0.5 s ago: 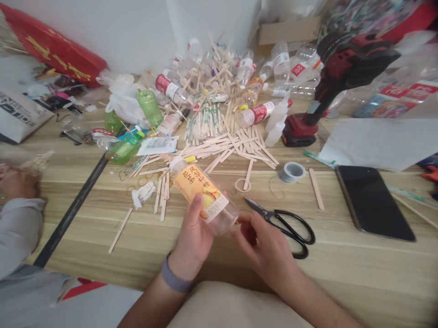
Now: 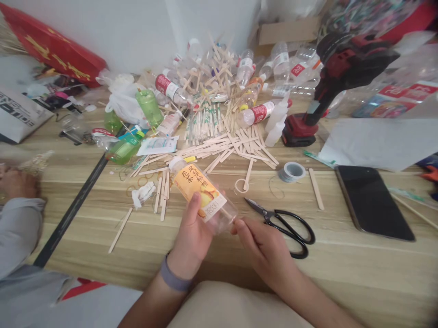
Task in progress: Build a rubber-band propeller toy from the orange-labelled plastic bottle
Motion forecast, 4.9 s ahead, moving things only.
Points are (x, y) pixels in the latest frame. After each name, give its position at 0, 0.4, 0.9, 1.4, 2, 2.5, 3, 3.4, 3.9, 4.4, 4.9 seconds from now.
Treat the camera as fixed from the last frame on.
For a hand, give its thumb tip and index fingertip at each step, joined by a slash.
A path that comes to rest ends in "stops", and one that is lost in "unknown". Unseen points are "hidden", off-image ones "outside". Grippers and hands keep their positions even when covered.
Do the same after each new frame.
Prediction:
orange-labelled plastic bottle with stick axle: (203, 194) (204, 194) (202, 190) (202, 191) (208, 201) (212, 216) (217, 215) (218, 221) (210, 217) (197, 211) (228, 223)
white plastic pull ring: (242, 186) (242, 186) (242, 186) hidden hidden (243, 225) (275, 220) (303, 214) (288, 213) (326, 214) (273, 219)
left hand: (199, 188)/(207, 183) (196, 187)/(211, 185) (194, 183)/(209, 181) (196, 186)/(208, 182) (205, 191)/(218, 194) (209, 207)/(227, 208) (223, 231)/(220, 199) (222, 235)/(227, 205) (216, 220)/(220, 202) (200, 215)/(204, 200) (236, 228)/(235, 203)
right hand: (237, 223)/(233, 234) (231, 217)/(234, 221) (232, 216)/(235, 218) (234, 219)/(235, 232) (243, 209)/(241, 215) (247, 201)/(246, 211) (281, 205)/(271, 203) (311, 207)/(311, 212) (297, 203)/(296, 209) (328, 190)/(318, 186) (270, 201)/(264, 199)

